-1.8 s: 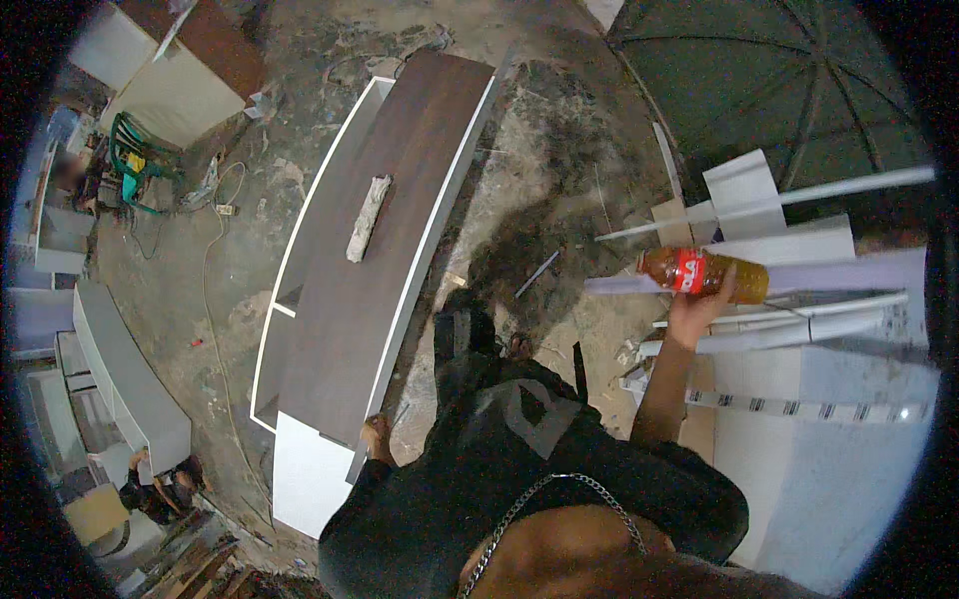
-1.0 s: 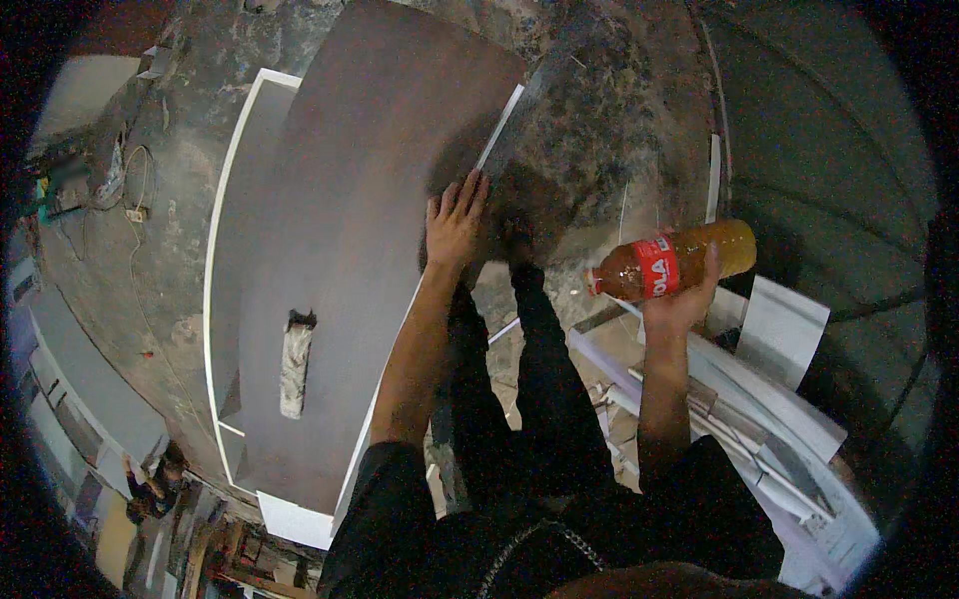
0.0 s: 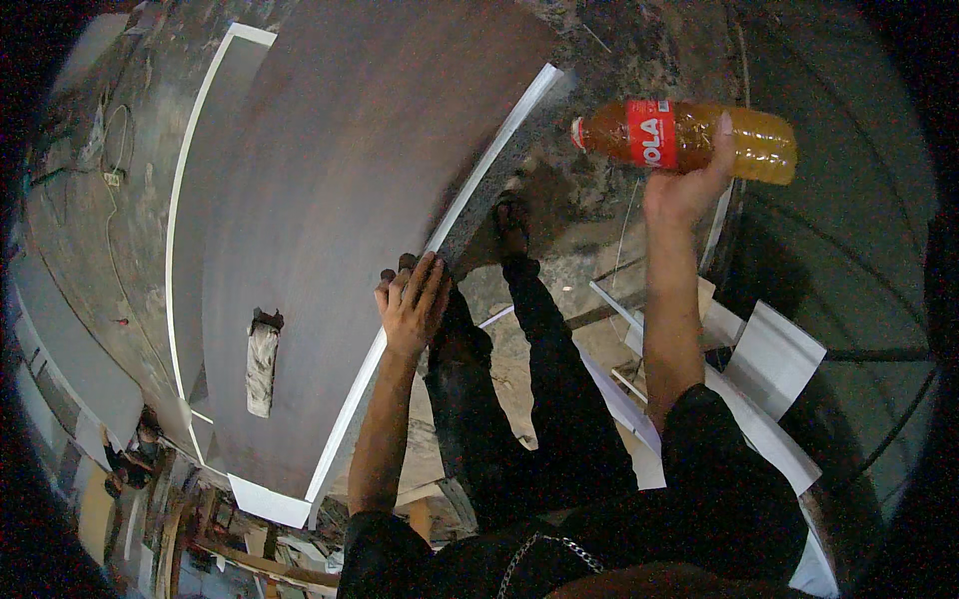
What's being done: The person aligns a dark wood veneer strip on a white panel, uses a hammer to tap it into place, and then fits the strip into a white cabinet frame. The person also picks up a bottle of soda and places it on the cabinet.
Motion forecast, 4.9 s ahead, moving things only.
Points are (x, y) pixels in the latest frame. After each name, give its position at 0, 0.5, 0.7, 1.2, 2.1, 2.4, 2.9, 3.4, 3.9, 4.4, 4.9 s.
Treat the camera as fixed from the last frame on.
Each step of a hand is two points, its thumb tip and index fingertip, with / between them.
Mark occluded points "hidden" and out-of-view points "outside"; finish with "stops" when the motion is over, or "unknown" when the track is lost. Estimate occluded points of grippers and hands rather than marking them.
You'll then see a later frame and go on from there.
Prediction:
cola bottle with red label and amber liquid: (685, 139) (639, 201) (625, 211) (621, 210) (609, 209) (608, 271) (614, 362) (432, 372) (428, 595) (439, 578) (449, 588)
dark wood veneer strip: (469, 217) (429, 184) (417, 181) (403, 189) (373, 213) (189, 470) hidden hidden hidden outside outside
left hand: (441, 286)/(437, 262) (408, 281)/(405, 264) (392, 279)/(390, 266) (380, 277)/(385, 268) (368, 279)/(376, 268) (296, 401)/(306, 371) outside outside outside outside (356, 561)/(341, 555)
right hand: (726, 124)/(714, 109) (685, 181)/(649, 169) (669, 190)/(633, 180) (664, 186)/(628, 176) (650, 179)/(610, 175) (633, 200)/(605, 199) (609, 252)/(567, 264) (392, 336)/(371, 321) outside/(369, 563) (382, 591)/(382, 530) (398, 583)/(402, 540)

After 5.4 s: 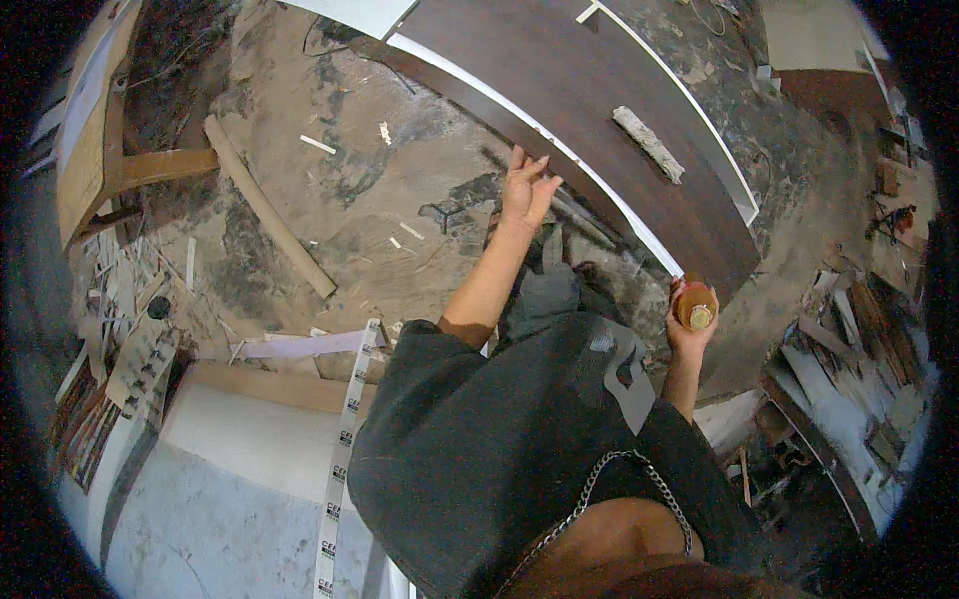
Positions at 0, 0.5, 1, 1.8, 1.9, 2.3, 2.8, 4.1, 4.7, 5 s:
cola bottle with red label and amber liquid: (694, 305) (687, 299) (677, 266) (652, 179) (646, 174) (655, 175) stops
dark wood veneer strip: (536, 147) (531, 150) (535, 167) (550, 219) (555, 216) (598, 190) (530, 36) (516, 12) (509, 9) (499, 14)
left hand: (544, 162)/(531, 138) (551, 175)/(538, 158) (551, 200)/(542, 179) (571, 251)/(559, 220) (580, 256)/(569, 223) (580, 159)/(580, 134) outside outside outside outside
right hand: (716, 288)/(690, 277) (708, 282)/(686, 272) (693, 248)/(678, 242) (668, 182)/(641, 169) (661, 190)/(630, 182) (649, 291)/(652, 287) (746, 258)/(753, 243) (772, 259)/(781, 255) (756, 261)/(768, 253) (752, 254)/(760, 250)

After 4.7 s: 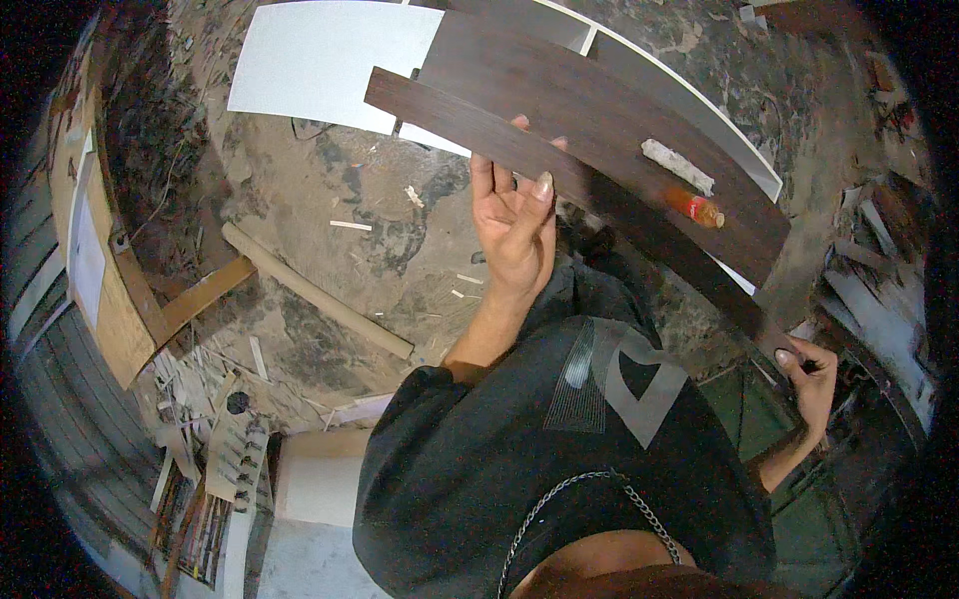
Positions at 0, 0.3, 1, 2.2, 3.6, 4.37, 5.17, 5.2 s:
dark wood veneer strip: (577, 180) (571, 193) (577, 183) (720, 270) (709, 264) stops
left hand: (548, 188)/(492, 127) (547, 206)/(480, 142) (554, 196)/(480, 122) (558, 121)/(499, 35) (468, 53)/outside (471, 54)/outside (474, 64)/outside (473, 65)/(447, 0)
right hand: (782, 360)/(792, 345) (778, 359)/(786, 346) (778, 359)/(786, 344) (768, 398)/(790, 365) (746, 387)/(769, 377) (749, 390)/(769, 376) (744, 393)/(763, 371) (742, 393)/(762, 370)

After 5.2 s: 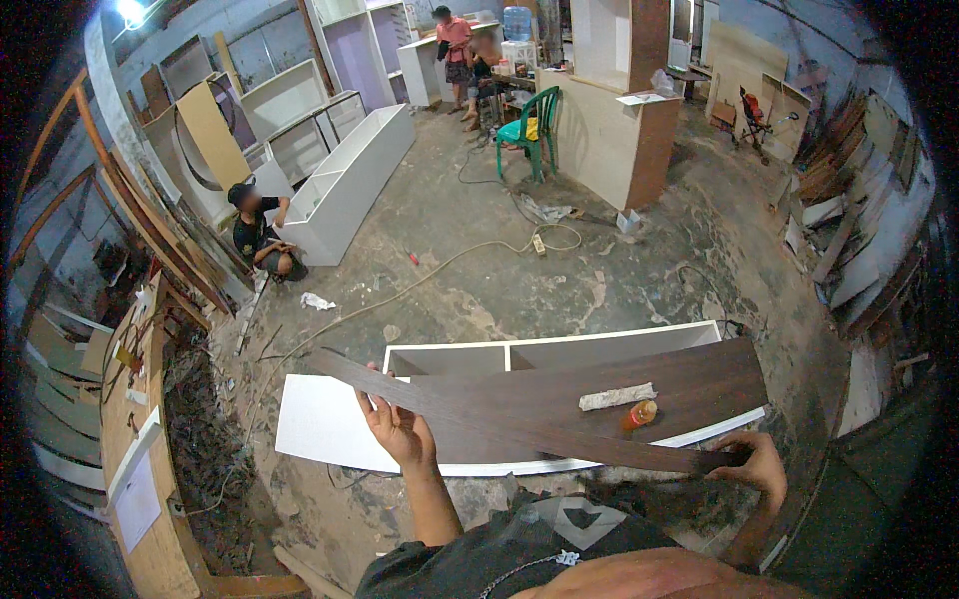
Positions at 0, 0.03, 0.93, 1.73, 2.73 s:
dark wood veneer strip: (524, 434) (525, 435) (519, 435) (616, 461) (636, 449)
left hand: (372, 398)/(360, 376) (372, 398)/(361, 376) (372, 401)/(360, 378) (281, 390)/(281, 372) (296, 390)/(294, 370)
right hand: (713, 480)/(722, 450) (713, 481)/(722, 451) (713, 481)/(724, 453) (764, 464)/(768, 434) (803, 434)/(810, 421)

